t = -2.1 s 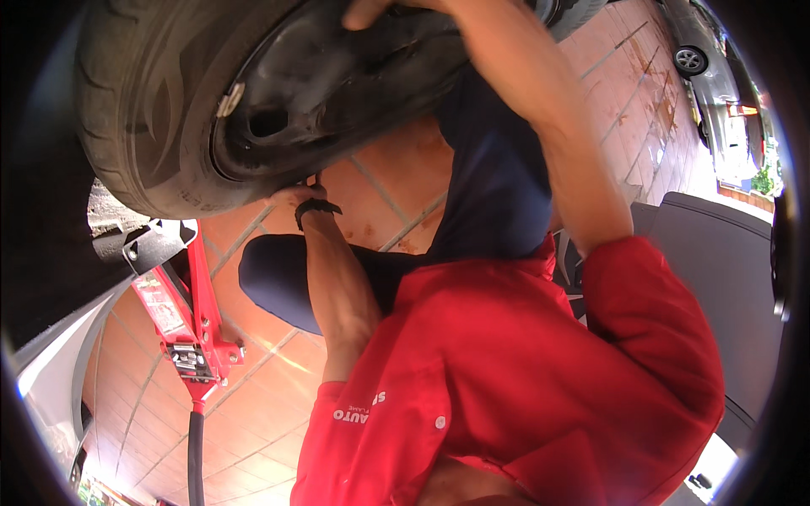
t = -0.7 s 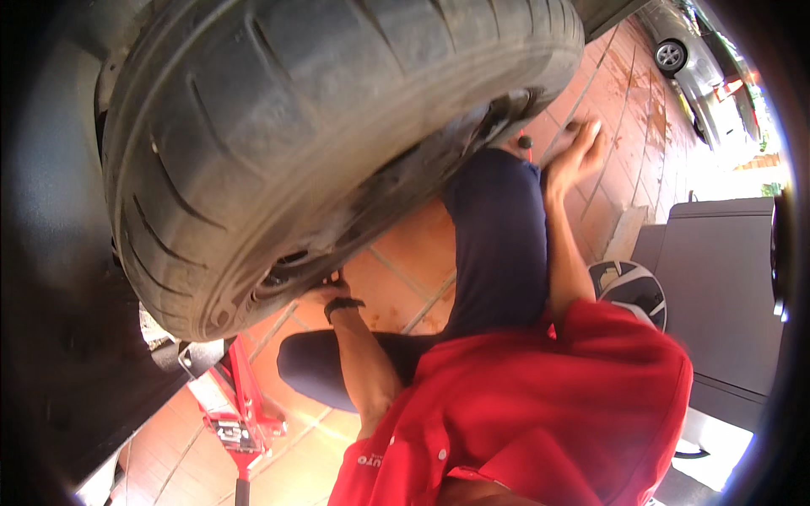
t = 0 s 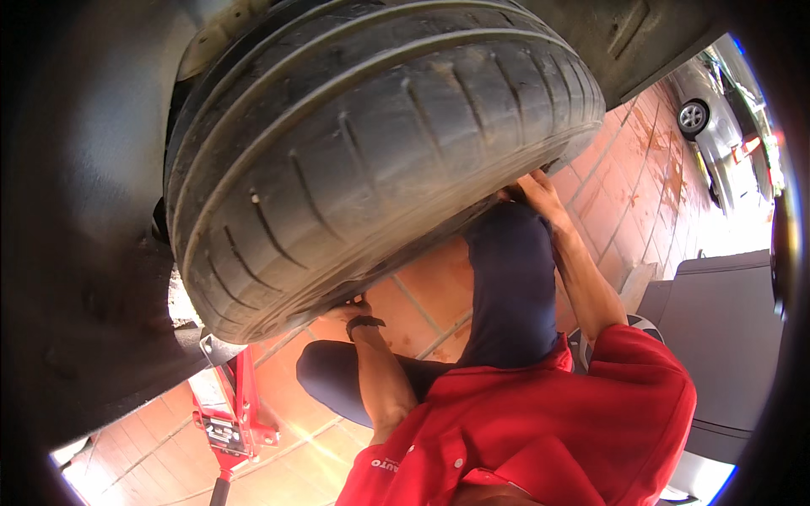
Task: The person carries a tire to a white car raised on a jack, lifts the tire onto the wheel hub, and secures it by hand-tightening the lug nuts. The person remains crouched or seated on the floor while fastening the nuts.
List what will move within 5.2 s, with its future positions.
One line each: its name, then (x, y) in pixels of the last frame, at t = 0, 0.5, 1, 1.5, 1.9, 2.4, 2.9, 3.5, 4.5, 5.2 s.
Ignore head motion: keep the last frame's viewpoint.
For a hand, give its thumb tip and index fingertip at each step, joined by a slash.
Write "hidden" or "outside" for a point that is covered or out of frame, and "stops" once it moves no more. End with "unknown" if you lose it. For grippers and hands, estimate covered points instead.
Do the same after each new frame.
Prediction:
tire on black steel wheel: (373, 171) (388, 167) (402, 171) (395, 169) (395, 181) (390, 166) (387, 165) (394, 171) (390, 223) (390, 223)
left hand: (313, 301)/(326, 282) (326, 301)/(337, 279) (333, 289)/(343, 269) (342, 284)/(352, 264) (332, 283)/(344, 264) (335, 287)/(346, 267) (337, 282)/(348, 262) (337, 284)/(348, 273) (303, 354)/(299, 349) (233, 428)/(211, 418)
right hand: (519, 152)/(506, 188) (525, 138)/(507, 168) (530, 132)/(520, 167) (523, 123)/(527, 158) (513, 110)/(524, 144) (505, 107)/(494, 133) (497, 96)/(488, 125) (496, 94)/(480, 115) (443, 287)/(444, 267) (429, 339)/(428, 314)

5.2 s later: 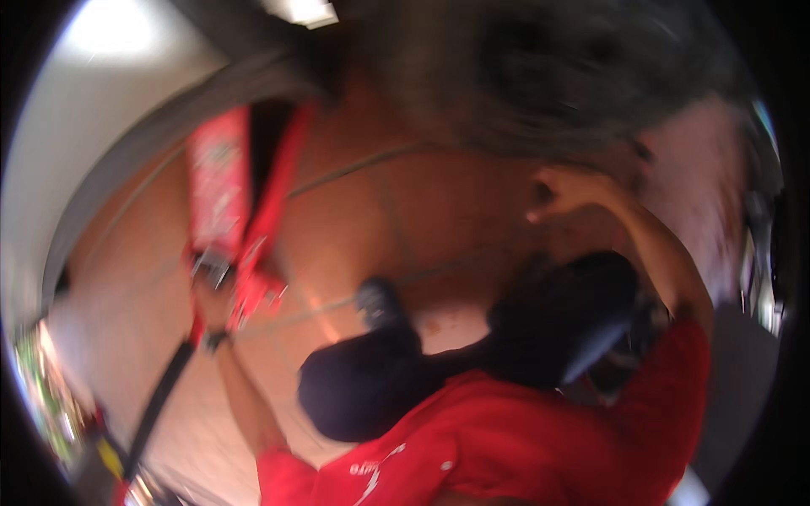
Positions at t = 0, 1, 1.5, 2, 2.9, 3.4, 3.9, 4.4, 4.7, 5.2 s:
handful of chrome lug nuts: hidden hidden (211, 259) (226, 264) (331, 230) (343, 216) (357, 202) (311, 220) hidden hidden
left hand: (230, 273)/(208, 255) (209, 273)/(203, 270) (246, 265)/(246, 260) (233, 265)/(236, 256) (320, 188)/(331, 217) (311, 168)/(311, 210) (349, 128)/(350, 180) (301, 163)/(304, 207) (343, 180)/(338, 210) (351, 208)/(340, 235)
right hand: (531, 217)/(533, 192) (579, 192)/(577, 187) (535, 279)/(533, 278) (533, 279)/(536, 274) (535, 284)/(538, 280) (535, 287)/(539, 280) (531, 281)/(536, 284) (540, 271)/(540, 279) (535, 280)/(538, 284) (535, 275)/(536, 284)

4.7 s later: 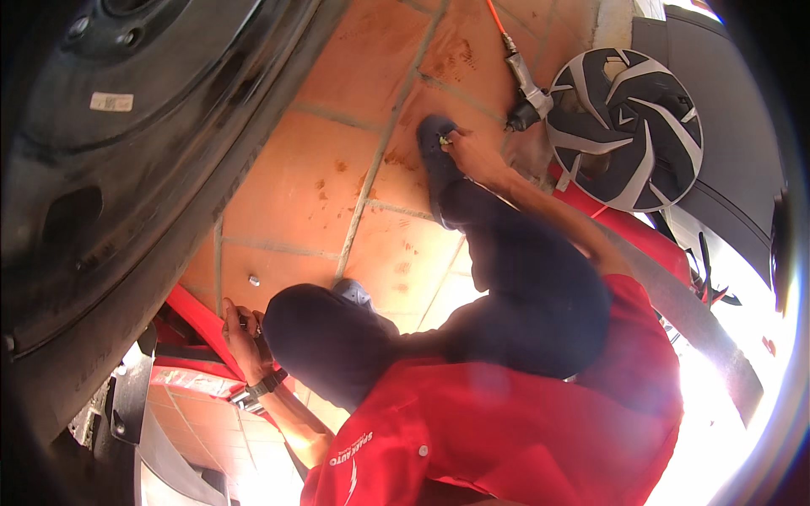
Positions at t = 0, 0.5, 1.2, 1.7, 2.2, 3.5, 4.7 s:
chrome lug nut: (253, 281) (253, 281) (253, 281) (253, 281) (245, 283) (259, 408) outside
left hand: (218, 301)/(241, 320) (250, 281)/(267, 305) (273, 321)/(291, 333) (372, 354)/(385, 353) (414, 329)/(422, 322) (318, 406)/(312, 388) (333, 160)/(310, 163)
right hand: (444, 146)/(452, 143) (441, 138)/(451, 143) (448, 145)/(453, 141) (298, 240)/(265, 254) (227, 275)/(235, 274) (249, 401)/(251, 392) outside

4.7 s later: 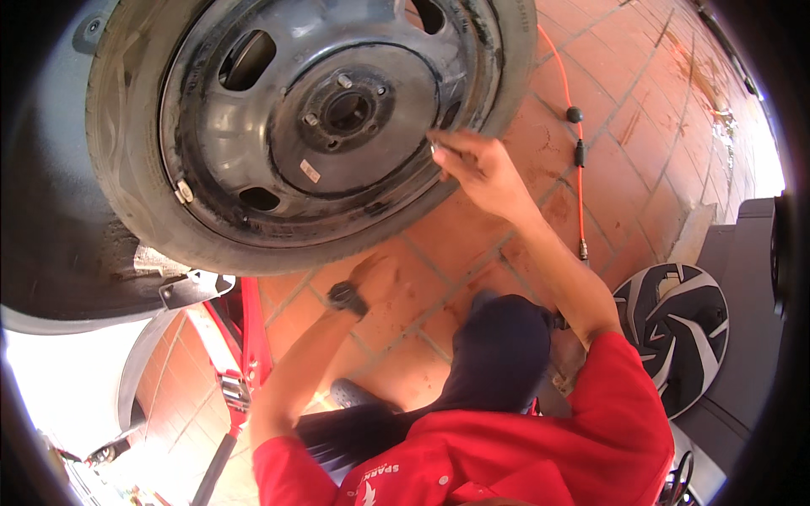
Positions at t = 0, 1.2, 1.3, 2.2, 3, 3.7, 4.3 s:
handful of chrome lug nuts: hidden hidden hidden (371, 220) (364, 217) (389, 194) (397, 131)
chrome lug nut: (434, 149) (350, 88) (359, 87) (351, 85) hidden hidden hidden
left hand: (407, 284)/(393, 277) (399, 225)/(397, 247) (402, 224)/(399, 246) (335, 201)/(366, 169) (335, 201)/(366, 164) (357, 182)/(383, 144) (351, 135)/(372, 112)
right hand: (432, 160)/(431, 145) (353, 85)/(389, 75) (353, 87)/(386, 75) (347, 85)/(389, 84) (352, 84)/(393, 81) (376, 65)/(414, 43) (330, 166)/(334, 128)

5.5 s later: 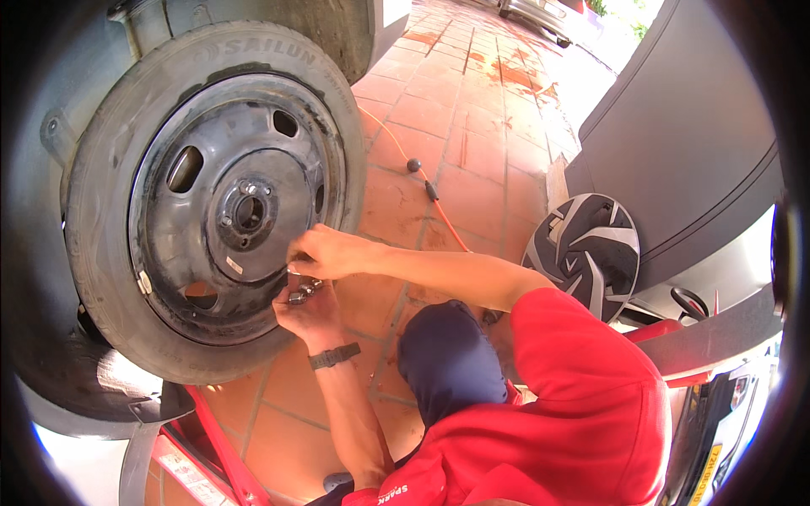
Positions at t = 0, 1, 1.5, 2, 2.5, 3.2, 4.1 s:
handful of chrome lug nuts: (304, 292) (313, 304) (309, 305) (295, 307) stops
chrome lug nut: (292, 267) (240, 220) (237, 221) stops
left hand: (284, 286)/(293, 261) (290, 289)/(298, 278) (283, 289)/(290, 279) (277, 290)/(285, 282) stops
right hand: (294, 270)/(294, 262) (245, 228)/(240, 215) (237, 228)/(248, 219) (229, 220)/(256, 239) (226, 227)/(257, 232) (225, 231)/(253, 220) (231, 224)/(255, 222)

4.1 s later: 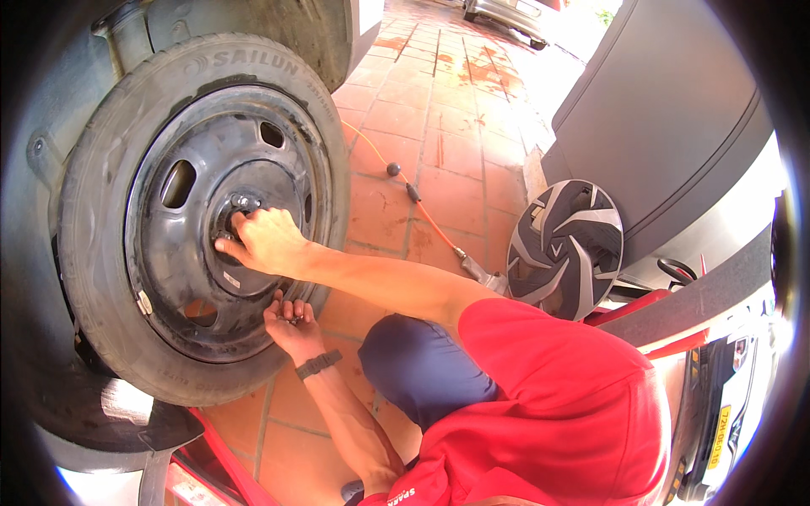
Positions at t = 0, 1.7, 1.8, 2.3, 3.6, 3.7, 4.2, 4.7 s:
left hand: (273, 301)/(277, 292) (288, 296)/(302, 300) (289, 297)/(302, 301) (283, 295)/(296, 299) (281, 292)/(298, 301) (280, 293)/(297, 301) (279, 292)/(296, 298) (276, 297)/(290, 295)
right hand: (224, 239)/(247, 235) (226, 241)/(249, 233) (226, 238)/(252, 238) (229, 243)/(247, 234) (225, 238)/(250, 244) (223, 229)/(242, 250) (221, 232)/(238, 242) (299, 306)/(300, 304)

